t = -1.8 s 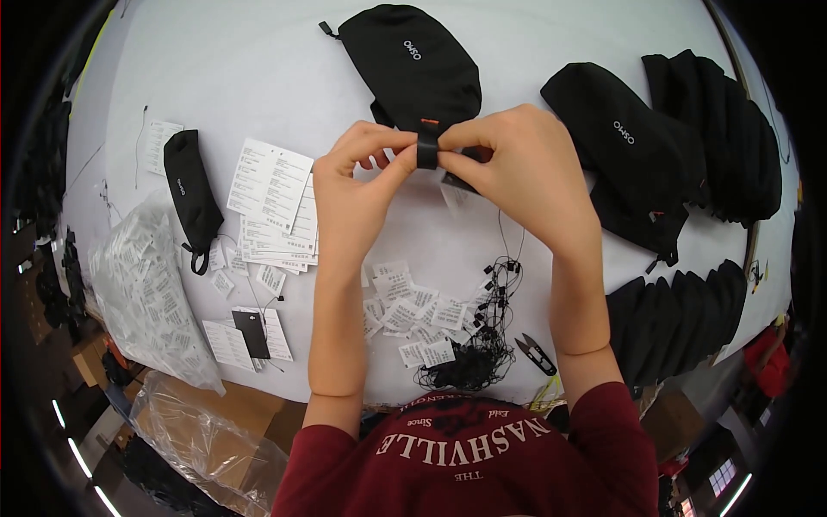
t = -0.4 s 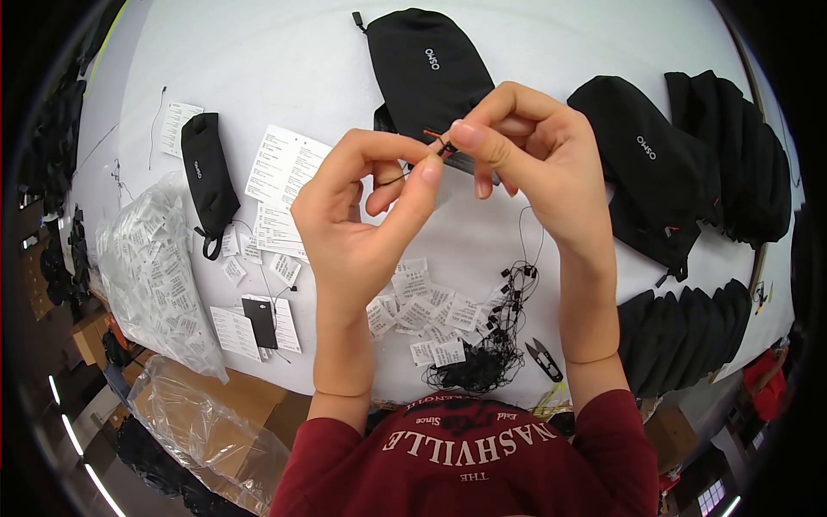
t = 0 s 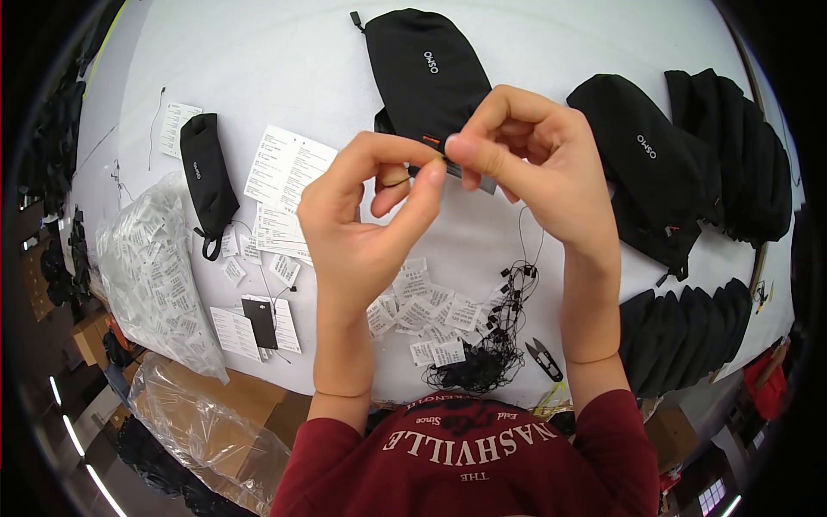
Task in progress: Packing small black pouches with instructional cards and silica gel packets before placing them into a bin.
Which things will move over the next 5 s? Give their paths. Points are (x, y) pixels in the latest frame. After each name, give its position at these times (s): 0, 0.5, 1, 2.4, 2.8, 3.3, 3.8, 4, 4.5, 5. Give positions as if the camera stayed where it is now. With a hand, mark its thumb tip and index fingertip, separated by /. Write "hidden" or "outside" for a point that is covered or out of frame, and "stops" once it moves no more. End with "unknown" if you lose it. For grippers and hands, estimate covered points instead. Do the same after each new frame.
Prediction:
black zippered pouch: (426, 78) (448, 134) (480, 189) (511, 172) (489, 160) (477, 167) (355, 99) (309, 105) (457, 165) (452, 163)
black and white tag cards on a string: (468, 176) (485, 242) (559, 281) (559, 275) (556, 274) (571, 242) (559, 125) (611, 132) (607, 52) (506, 99)
left hand: (433, 173)/(424, 167) (513, 323)/(528, 312) (464, 225)/(490, 207) (480, 199)/(495, 175) (467, 194)/(478, 175) (434, 197)/(451, 178) (331, 134)/(308, 132) (288, 142)/(262, 139) (431, 194)/(419, 178) (443, 197)/(434, 179)
right hand: (452, 144)/(461, 154) (443, 155)/(443, 111) (491, 156)/(485, 147) (539, 151)/(531, 134) (514, 152)/(509, 134) (534, 118)/(515, 90) (531, 158)/(521, 135) (592, 152)/(583, 114) (618, 64)/(590, 54) (548, 112)/(552, 113)

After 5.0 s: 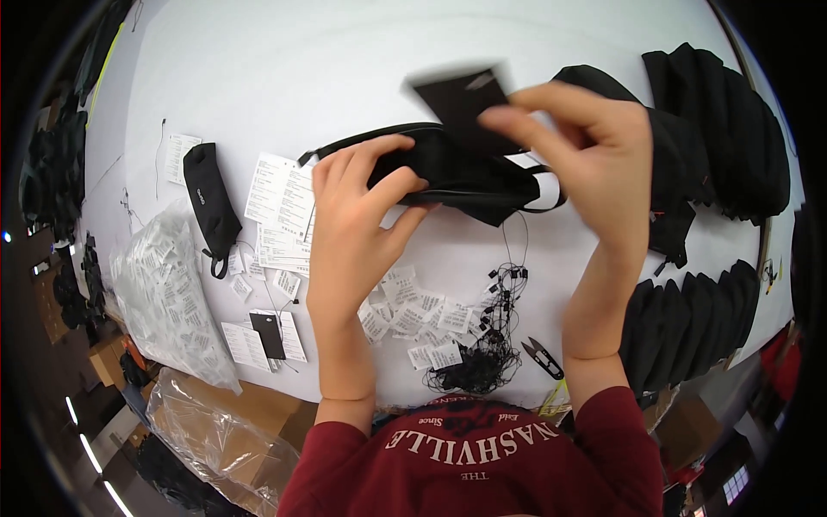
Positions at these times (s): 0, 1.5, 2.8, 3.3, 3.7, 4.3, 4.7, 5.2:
black zippered pouch: (426, 172) (431, 173) (453, 132) (328, 146) (379, 173) (399, 184) (394, 187) (335, 174)
left hand: (423, 204)/(412, 189) (397, 248)/(394, 233) (423, 147)/(349, 98) (282, 142)/(296, 116) (337, 134)/(353, 116) (386, 136)/(402, 129) (371, 126)/(390, 124) (291, 124)/(322, 115)
right hand: (505, 112)/(514, 113) (463, 166)/(491, 141) (485, 141)/(506, 133) (419, 138)/(444, 135) (455, 107)/(450, 72) (453, 129)/(465, 120) (440, 176)/(447, 167) (411, 238)/(414, 228)

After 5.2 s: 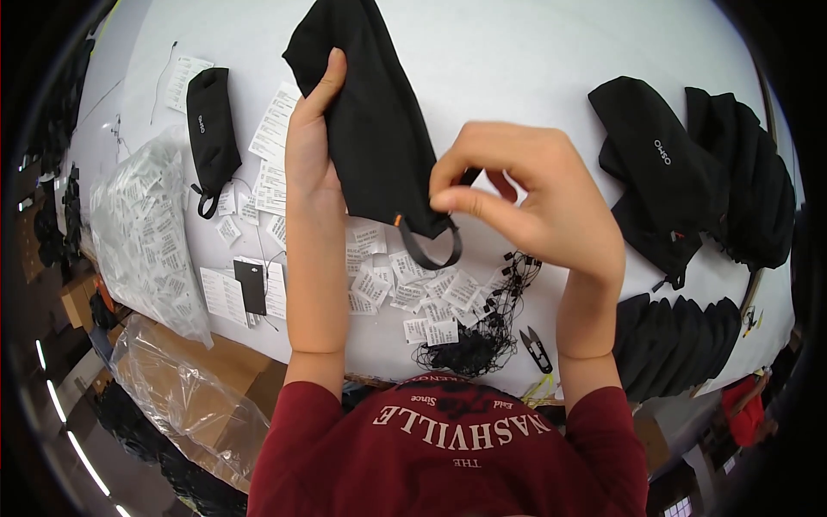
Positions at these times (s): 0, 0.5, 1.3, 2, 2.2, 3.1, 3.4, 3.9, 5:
black zippered pouch: (372, 116) (385, 111) (315, 158) (470, 439) (481, 434) (454, 91) (445, 97) (463, 73) (442, 73)
black zippered pouch: (650, 149) (650, 149) (650, 149) (650, 149) (650, 149) (641, 118) (507, 94) (506, 90) (487, 75)
black zippered pouch: (707, 181) (707, 181) (707, 181) (707, 181) (707, 181) (707, 181) (707, 181) (707, 181) (547, 87)
left hand: (327, 56)/(364, 54) (339, 61)/(376, 60) (321, 183)/(324, 139) (406, 405)/(382, 329) (427, 397)/(407, 321) (459, 70)/(428, 68) (444, 78)/(430, 78) (486, 67)/(447, 33) (511, 92)/(479, 26)
right hand: (450, 203)/(455, 192) (458, 183)/(465, 158) (427, 180)/(420, 111) (506, 484)/(496, 410) (513, 475)/(513, 401) (629, 167)/(652, 101) (518, 108)/(530, 73) (490, 123)/(505, 92) (516, 112)/(550, 91)

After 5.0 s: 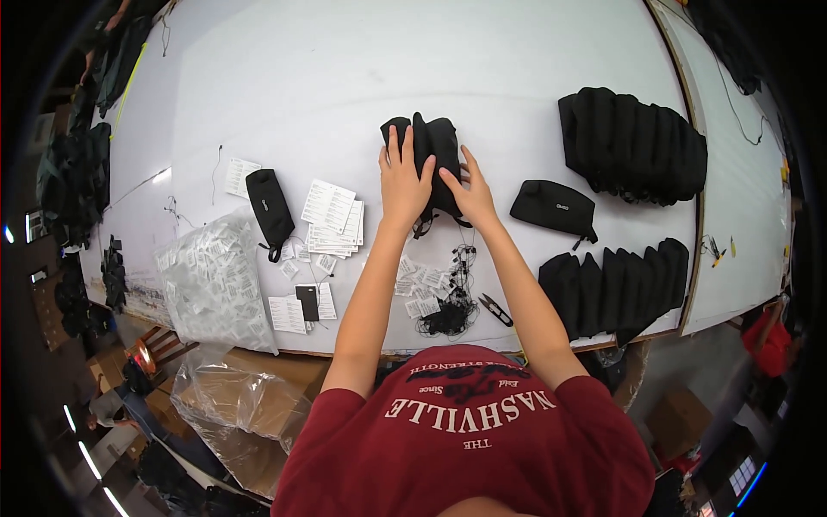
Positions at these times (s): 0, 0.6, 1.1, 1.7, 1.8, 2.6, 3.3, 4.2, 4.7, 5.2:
black zippered pouch: (553, 207) (549, 208) (465, 158) (472, 164) (471, 164) (469, 164) (484, 155) (474, 149) stops
black zippered pouch: (560, 292) (560, 292) (560, 292) (555, 289) (556, 287) (563, 275) (508, 163) (507, 160) (491, 157) (492, 157)
black zippered pouch: (589, 293) (589, 293) (589, 293) (586, 291) (587, 291) (587, 283) (530, 165) (540, 161) (510, 159) (512, 159)
black zippered pouch: (612, 290) (612, 290) (612, 290) (612, 290) (612, 290) (612, 290) (612, 290) (612, 290) (612, 290) (592, 258)
left hand: (435, 160)/(411, 128) (449, 160)/(445, 131) (468, 167)/(446, 133) (469, 156)/(446, 122) unknown
right hand: (442, 169)/(465, 146) (554, 211)/(558, 184) (470, 155)/(475, 137) (543, 322)/(570, 291) (548, 320)/(577, 290) (557, 301)/(579, 279) (511, 164)/(531, 153) (541, 186)/(568, 173) (543, 240)/(564, 211) (604, 267)/(612, 253)

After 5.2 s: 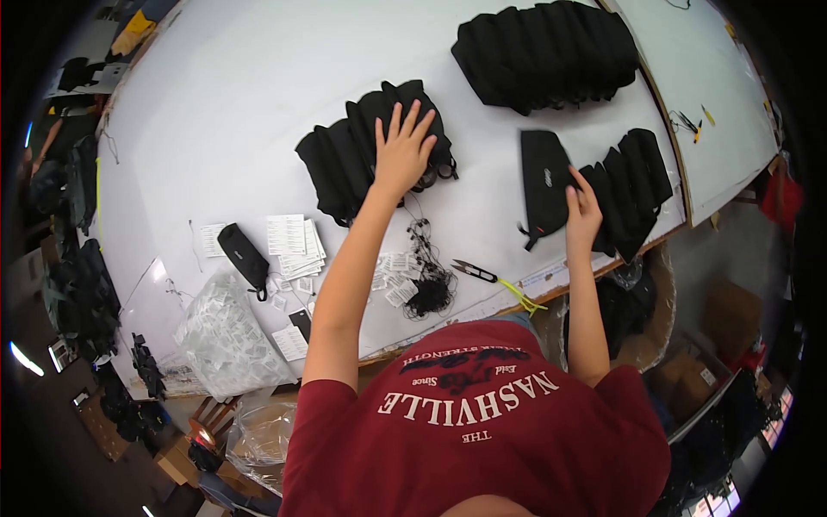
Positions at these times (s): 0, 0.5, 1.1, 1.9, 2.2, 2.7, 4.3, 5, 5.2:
black zippered pouch: (428, 125) (429, 114) (420, 128) (421, 119) (418, 113) (429, 118) (410, 129) stops
black zippered pouch: (545, 182) (452, 106) (453, 116) (449, 108) (436, 108) (434, 108) (430, 117) (428, 118) (427, 123)
black zippered pouch: (597, 207) (597, 207) (597, 207) (549, 195) (543, 194) (510, 170) (453, 116) (443, 114) (445, 117)
black zippered pouch: (614, 200) (614, 200) (614, 200) (572, 180) (569, 187) (523, 148) (477, 117) (467, 112) (470, 116)
left hand: (435, 137)/(435, 112) (454, 139)/(447, 114) (441, 130)/(435, 104) (471, 128)/(464, 120) (459, 130)/(447, 120) (464, 136)/(455, 127) (459, 125)/(446, 95) (453, 119)/(431, 85) (461, 118)/(439, 85)
right hand: (567, 187)/(569, 169) (460, 107)/(450, 101) (512, 146)/(517, 128) (562, 217)/(569, 197) (540, 226)/(556, 202) (535, 183)/(534, 169) (482, 114)/(477, 105) (462, 109)/(463, 106) (468, 114)/(470, 119)

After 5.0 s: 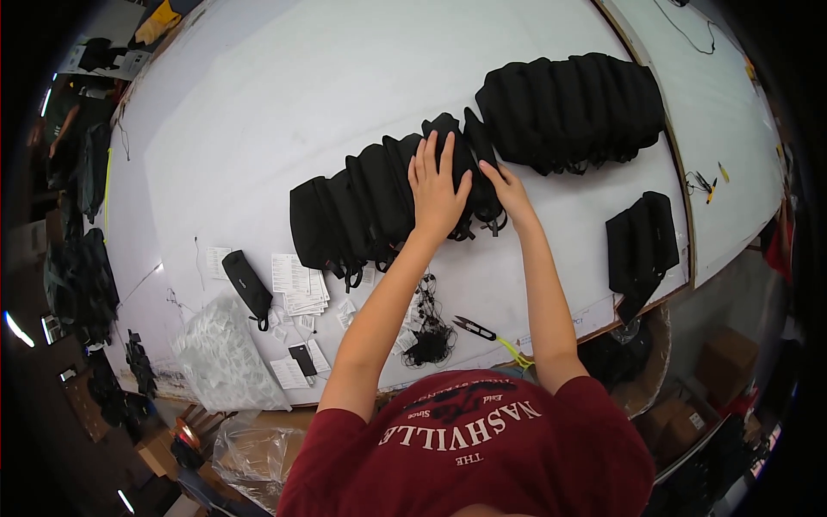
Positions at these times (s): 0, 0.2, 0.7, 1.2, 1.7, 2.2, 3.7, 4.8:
black zippered pouch: (311, 224) (311, 224) (311, 224) (333, 226) (356, 215) (244, 341) hidden hidden
black zippered pouch: (336, 221) (336, 221) (336, 221) (347, 220) (368, 208) (257, 324) hidden hidden
black zippered pouch: (353, 215) (353, 215) (353, 215) (359, 213) (379, 203) (266, 317) hidden hidden
black zippered pouch: (381, 196) (381, 196) (381, 196) (386, 195) (398, 189) (277, 305) hidden hidden
black zippered pouch: (404, 185) (404, 185) (404, 185) (409, 184) (417, 181) (300, 279) hidden hidden
black zippered pouch: (421, 181) (421, 181) (421, 181) (430, 178) (435, 177) (329, 247) hidden hidden
black zippered pouch: (442, 168) (441, 171) (445, 169) (451, 165) (449, 170) (364, 208) hidden hidden
black zippered pouch: (459, 165) (460, 167) (464, 163) (472, 161) (466, 168) (385, 196) hidden hidden
black zippered pouch: (483, 165) (486, 167) (481, 157) (490, 156) (484, 167) (359, 261) hidden hidden
clear plastic box liner: (256, 459) (256, 459) (256, 459) (256, 459) (256, 459) (256, 459) (256, 459) (344, 436)
left hand: (467, 171)/(449, 134) (476, 170)/(457, 133) (323, 192)/(282, 191) (348, 198)/(332, 197) (380, 186)/(358, 182) (283, 282)/(270, 245) (308, 429)/(311, 423) (287, 474)/(289, 469)
right hand: (478, 161)/(479, 154) (484, 164)/(485, 166) (472, 163)/(493, 144) (469, 171)/(489, 149) (443, 200)/(465, 165) (392, 259)/(404, 207) (307, 413)/(297, 389) (311, 409)/(304, 401)

